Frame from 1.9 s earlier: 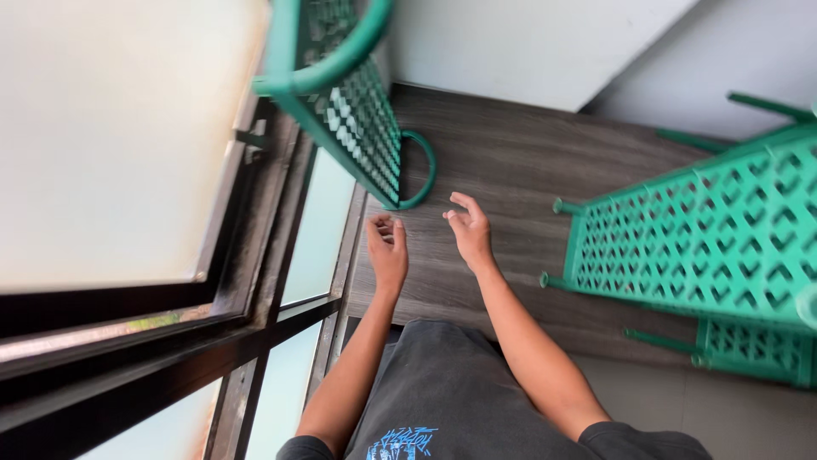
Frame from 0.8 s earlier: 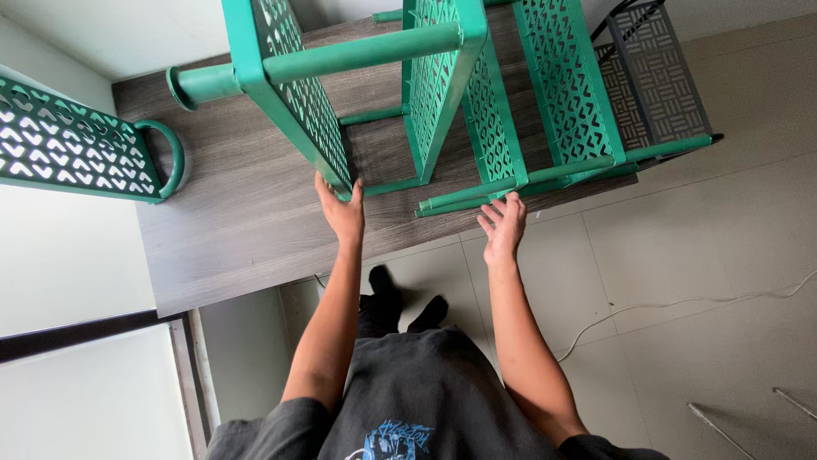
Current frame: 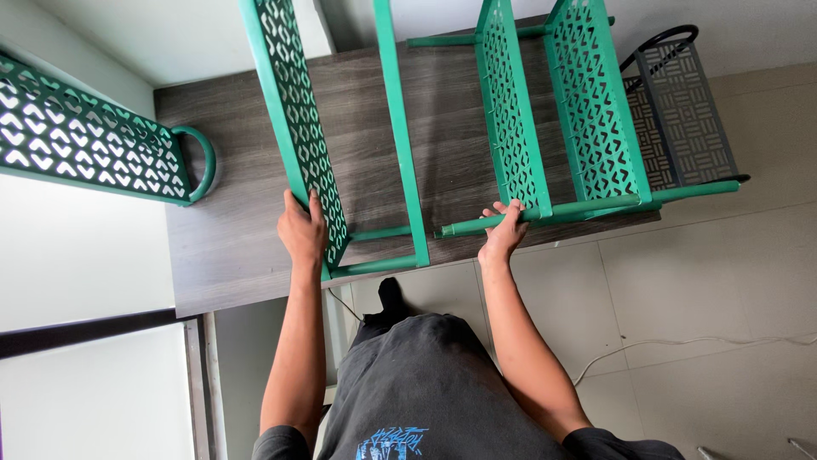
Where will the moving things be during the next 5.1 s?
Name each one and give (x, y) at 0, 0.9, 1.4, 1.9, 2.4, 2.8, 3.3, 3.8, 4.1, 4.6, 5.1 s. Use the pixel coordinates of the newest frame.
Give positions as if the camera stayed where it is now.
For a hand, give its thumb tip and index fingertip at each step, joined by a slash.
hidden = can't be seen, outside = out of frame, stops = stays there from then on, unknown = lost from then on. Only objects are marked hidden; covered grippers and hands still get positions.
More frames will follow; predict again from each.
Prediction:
green two-shelf rack section with capped feet: (351, 128) (365, 135) (375, 129) (374, 134) (379, 138) (376, 134) (374, 134) (383, 136) (388, 139) (384, 135) (374, 137)
green two-shelf rack section with long poles: (555, 112) (558, 113) (556, 112) (552, 115) (559, 120) (557, 117) (558, 115) (570, 119) (570, 119) (576, 114) (571, 120)
left hand: (314, 191)/(303, 200) (328, 169)/(317, 177) (337, 154)/(324, 158) (445, 246)/(414, 204) (450, 231)/(421, 229) (450, 229)/(421, 227) (447, 233)/(422, 227) (443, 238)/(429, 230) (440, 244)/(425, 230) (435, 248)/(426, 233) (435, 246)/(431, 239)
right hand: (516, 202)/(513, 199) (506, 203)/(484, 211) (496, 208)/(476, 213) (486, 211)/(478, 215) (489, 212)/(480, 216) (491, 209)/(481, 212) (489, 211)/(481, 215) (478, 238)/(480, 250) (475, 264)/(472, 249) (457, 241)/(458, 227) (456, 244)/(454, 231)

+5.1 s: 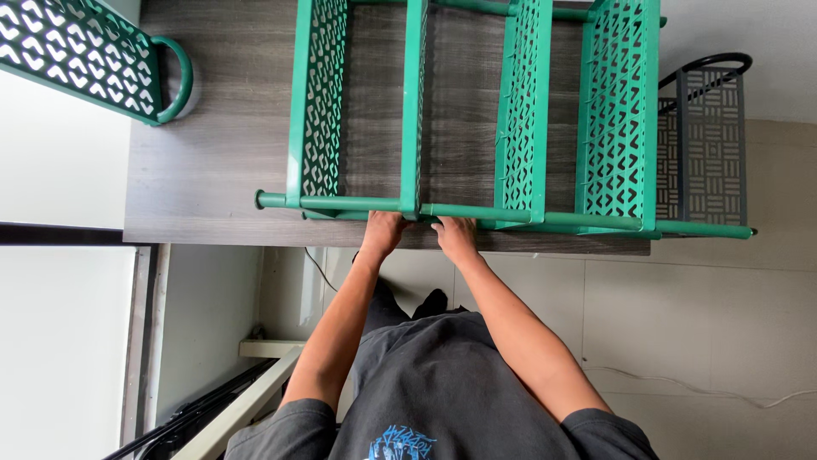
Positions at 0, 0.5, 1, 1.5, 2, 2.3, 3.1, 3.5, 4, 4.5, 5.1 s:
left hand: (411, 220)/(408, 212) (409, 216)/(409, 213) (423, 222)/(412, 199) (416, 210)/(408, 208) (415, 213)/(407, 215) (416, 210)/(405, 218) (418, 211)/(411, 198) (422, 210)/(415, 205) (423, 210)/(417, 209) (422, 223)/(414, 212) (420, 213)/(396, 198)
right hand: (433, 222)/(433, 208) (429, 218)/(434, 212) (487, 221)/(485, 216) (495, 217)/(508, 199) (493, 216)/(509, 202) (493, 220)/(508, 205) (463, 224)/(472, 198) (437, 212)/(437, 200) (436, 209)/(438, 197) (438, 213)/(442, 201) (440, 209)/(447, 198)

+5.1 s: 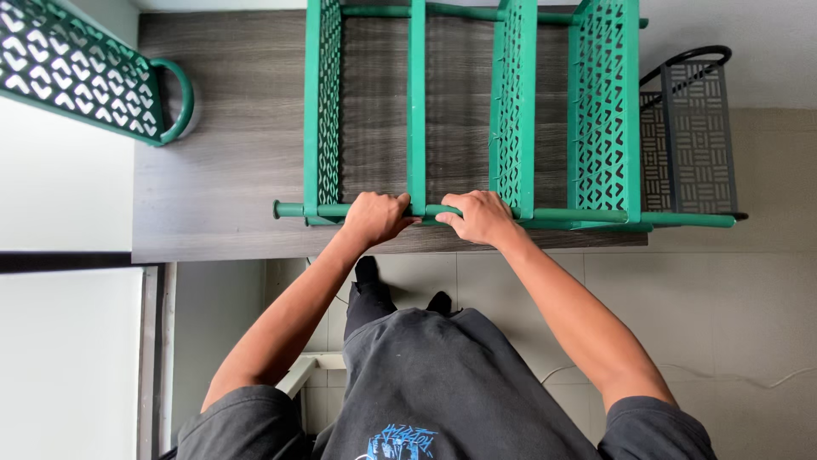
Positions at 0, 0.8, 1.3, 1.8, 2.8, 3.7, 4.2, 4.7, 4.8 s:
green two-shelf rack section with capped feet: (370, 102) (373, 101) (363, 102) (356, 103) (356, 130) (365, 128) (367, 114) (368, 103) (367, 101)
green two-shelf rack section with long poles: (559, 110) (564, 109) (554, 108) (558, 107) (585, 131) (592, 135) (574, 122) (566, 113) (564, 111)
left hand: (418, 221)/(394, 207) (424, 218)/(405, 203) (406, 242)/(396, 214) (404, 230)/(393, 216) (425, 243)/(403, 224) (420, 243)/(405, 233) (415, 236)/(402, 227) (410, 226)/(408, 213) (409, 225)/(407, 213)
right hand: (438, 216)/(445, 205) (451, 209)/(452, 198) (494, 238)/(509, 212) (488, 232)/(503, 216) (503, 245)/(524, 227) (435, 243)/(443, 236) (509, 234)/(523, 220) (492, 220)/(497, 215) (491, 218)/(496, 212)

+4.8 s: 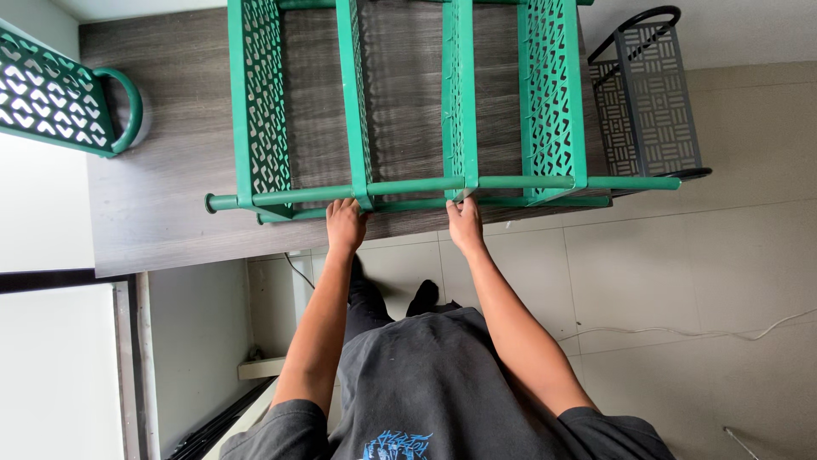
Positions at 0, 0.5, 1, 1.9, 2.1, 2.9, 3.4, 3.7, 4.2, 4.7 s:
green two-shelf rack section with capped feet: (308, 92) (300, 89) (304, 87) (302, 87) (310, 103) (293, 62) (259, 74) (274, 98) (293, 108) (281, 113)
green two-shelf rack section with long poles: (506, 84) (496, 82) (494, 82) (492, 79) (498, 96) (521, 55) (537, 49) (543, 68) (574, 81) (569, 86)
left hand: (367, 215)/(364, 203) (361, 225)/(362, 231) (363, 156)/(342, 149) (309, 125)/(294, 106) (267, 108)/(226, 80) (247, 112)/(243, 120) (239, 152)/(233, 150) (259, 176)/(217, 173) (284, 187)/(261, 184) (288, 202)/(242, 201)
right hand: (447, 200)/(452, 193) (491, 203)/(482, 198) (448, 153)/(464, 142) (451, 133)/(467, 115) (452, 112)/(472, 93) (459, 98)/(469, 83) (445, 133)/(467, 113) (459, 149)/(477, 138) (474, 174)/(494, 145) (465, 169)/(504, 148)

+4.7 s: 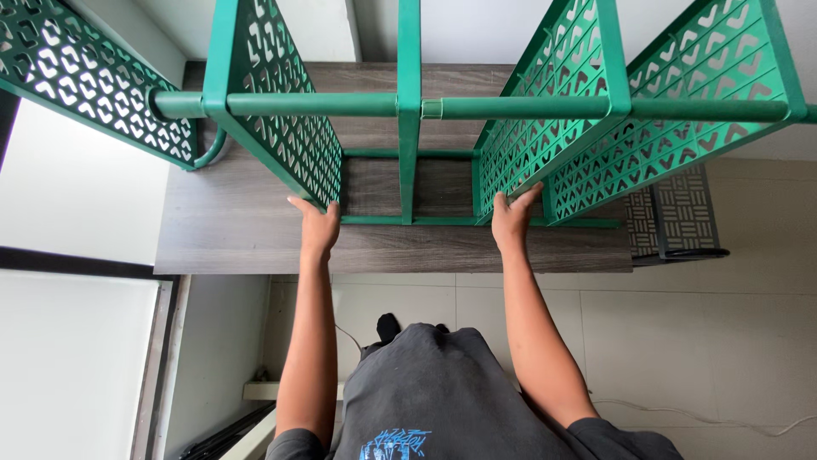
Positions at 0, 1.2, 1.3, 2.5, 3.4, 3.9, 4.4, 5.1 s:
green two-shelf rack section with capped feet: (341, 125) (333, 63) (336, 62) (342, 54) (329, 68) (353, 128) (359, 129) (344, 110)
green two-shelf rack section with long poles: (606, 128) (599, 53) (600, 53) (586, 44) (603, 75) (612, 136) (621, 129) (600, 114)
left hand: (335, 204)/(293, 199) (429, 108)/(397, 74) (429, 108)/(398, 71) (427, 117)/(408, 20) (413, 105)/(383, 70) (432, 185)/(407, 159) (443, 227)/(409, 209) (399, 201)/(381, 202)
right hand: (501, 194)/(540, 178) (451, 108)/(441, 75) (448, 107)/(438, 75) (437, 97)/(447, 69) (555, 114)/(586, 84) (553, 189)/(591, 162) (560, 200)/(602, 171) (438, 213)/(456, 198)

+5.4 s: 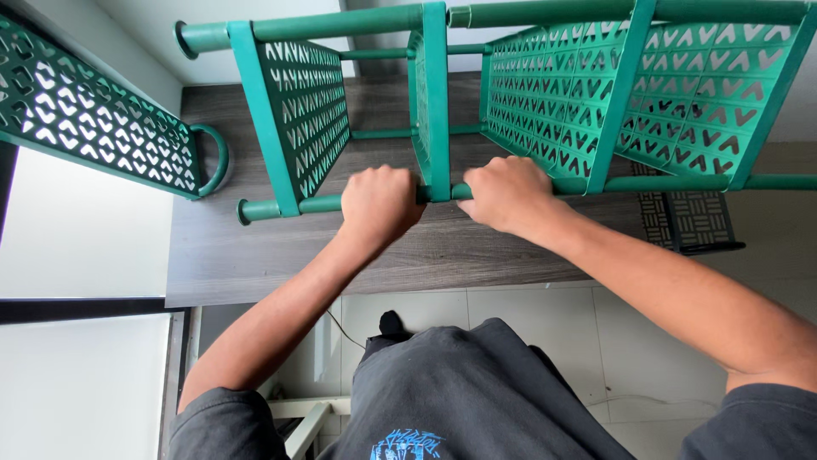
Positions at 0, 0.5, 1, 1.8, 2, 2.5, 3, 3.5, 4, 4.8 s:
green two-shelf rack section with capped feet: (363, 115) (361, 99) (361, 99) (364, 114) (372, 128) (365, 169) (372, 142) (375, 128) (385, 134) (388, 135)
green two-shelf rack section with long poles: (628, 102) (626, 89) (617, 84) (627, 103) (645, 118) (656, 191) (599, 149) (582, 127) stops
left hand: (419, 192)/(401, 197) (412, 180)/(398, 184) (406, 179)/(400, 185) (410, 203)/(401, 208) (430, 220)/(412, 220) (433, 291)/(407, 271) (422, 255)/(411, 241) (424, 255)/(413, 241) (447, 250)/(434, 195) (442, 242)/(430, 197)
right hand: (464, 202)/(480, 191) (461, 192)/(473, 185) (460, 190)/(477, 185) (460, 217)/(474, 207) (457, 228)/(463, 208) (521, 240)/(532, 219) (485, 234)/(475, 222) (476, 237)/(468, 222) (447, 246)/(452, 231) (447, 242)/(448, 229)

